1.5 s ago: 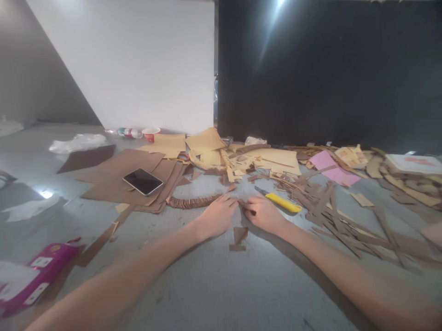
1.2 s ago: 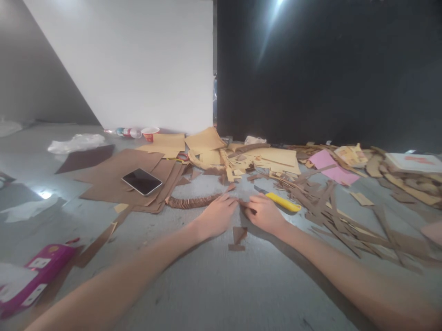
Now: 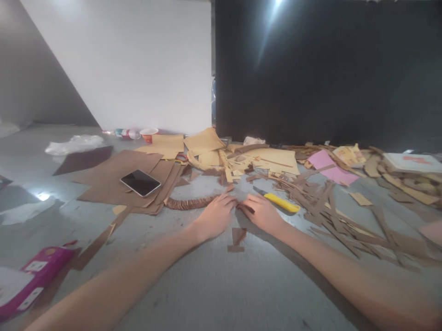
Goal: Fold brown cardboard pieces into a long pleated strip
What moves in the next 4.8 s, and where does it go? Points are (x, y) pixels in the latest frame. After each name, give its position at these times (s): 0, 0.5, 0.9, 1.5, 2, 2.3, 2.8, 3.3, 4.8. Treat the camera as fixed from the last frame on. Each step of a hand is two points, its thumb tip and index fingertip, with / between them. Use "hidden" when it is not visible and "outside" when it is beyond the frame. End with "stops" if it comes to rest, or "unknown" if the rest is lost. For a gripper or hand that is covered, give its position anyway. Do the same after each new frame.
right hand: (240, 206)/(240, 209) (243, 204)/(245, 209) (244, 202)/(247, 207) (243, 201)/(248, 206) (248, 198)/(251, 213) (247, 203)/(255, 218) (244, 202)/(252, 216) (244, 202)/(244, 203) (242, 206)/(240, 207)

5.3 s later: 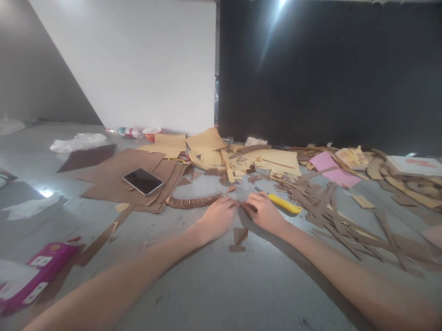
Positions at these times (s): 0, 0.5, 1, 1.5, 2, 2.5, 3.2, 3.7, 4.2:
right hand: (243, 205)/(244, 211) (242, 203)/(248, 209) (243, 203)/(248, 209) (245, 203)/(247, 206) (247, 204)/(259, 218) (245, 212)/(255, 225) (246, 198)/(250, 207) (244, 204)/(248, 211) (247, 209)/(252, 217)

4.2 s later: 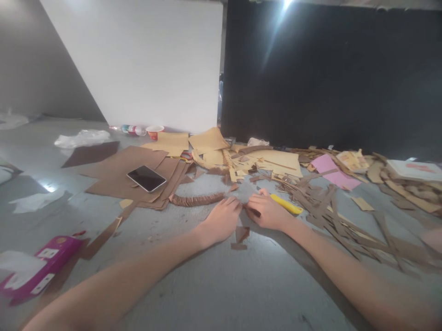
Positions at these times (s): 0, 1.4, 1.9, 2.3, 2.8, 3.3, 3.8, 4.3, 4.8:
left hand: (235, 215)/(241, 212) (241, 206)/(239, 210) (243, 205)/(240, 210) (243, 205)/(239, 211) (242, 205)/(240, 211) (243, 206)/(239, 211) (243, 209)/(239, 214) (245, 215)/(240, 220) (243, 208)/(239, 215)
right hand: (248, 209)/(253, 217) (245, 201)/(246, 207) (245, 207)/(244, 205) (245, 206)/(249, 212) (246, 207)/(249, 213) (246, 205)/(248, 212) (245, 205)/(247, 212) (243, 209)/(250, 217) (243, 207)/(253, 214)

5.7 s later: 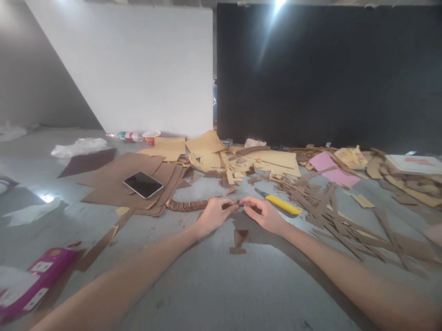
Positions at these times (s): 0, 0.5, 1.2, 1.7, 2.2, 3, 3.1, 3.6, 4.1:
long pleated brown cardboard strip: (195, 206) (195, 206) (195, 206) (195, 206) (195, 206) (208, 205) (208, 205) (211, 206) (215, 206)
small folded brown cardboard piece: (240, 204) (238, 201) (240, 203) (242, 205) (241, 203) (247, 196) (248, 196) (247, 197) (244, 199)
left hand: (238, 206)/(237, 213) (236, 198)/(237, 205) (237, 202)/(236, 209) (240, 207)/(238, 213) (236, 206)/(239, 211) (230, 206)/(233, 203) (230, 206)/(233, 204) (232, 206)/(234, 206) (234, 207)/(238, 206)
right hand: (244, 207)/(240, 208) (246, 207)/(237, 206) (245, 205)/(245, 210) (243, 206)/(247, 214) (244, 204)/(244, 209) (248, 197)/(247, 200) (249, 195)/(248, 199) (249, 197)/(247, 199) (247, 199)/(245, 201)

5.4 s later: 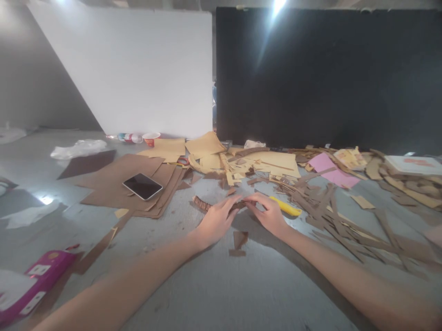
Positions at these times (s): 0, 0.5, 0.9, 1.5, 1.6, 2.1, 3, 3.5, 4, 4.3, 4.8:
left hand: (235, 210)/(242, 197) (234, 206)/(241, 196) (235, 207)/(241, 198) (235, 207)/(241, 200) (236, 208)/(242, 201) (237, 211)/(245, 205) (237, 211)/(244, 205) (237, 212)/(245, 206) (236, 212)/(244, 205) (238, 212)/(244, 205) (235, 205)/(242, 200)
right hand: (247, 203)/(243, 203) (246, 203)/(244, 198) (246, 204)/(243, 206) (246, 204)/(247, 206) (246, 204)/(246, 206) (246, 203)/(246, 210) (245, 206)/(244, 209) (243, 210)/(246, 215) (242, 208)/(244, 213) (248, 203)/(248, 210) (249, 204)/(246, 208)

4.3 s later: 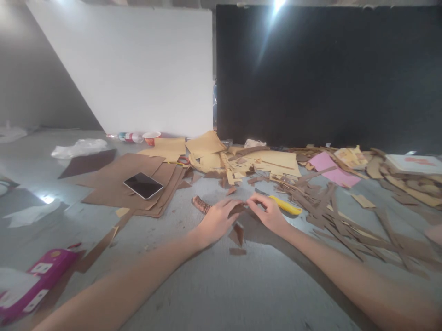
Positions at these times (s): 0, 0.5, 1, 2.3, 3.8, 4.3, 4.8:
long pleated brown cardboard strip: (217, 211) (214, 211) (214, 211) (217, 213) (201, 195) stops
left hand: (238, 211)/(245, 204) (235, 204)/(242, 199) (235, 205)/(241, 201) (237, 209)/(244, 205) (231, 207)/(237, 195) (230, 209)/(240, 199) (230, 210)/(240, 206)
right hand: (249, 202)/(249, 209) (250, 203)/(246, 207) (248, 203)/(245, 207) (244, 210)/(243, 213) (246, 203)/(243, 208) stops

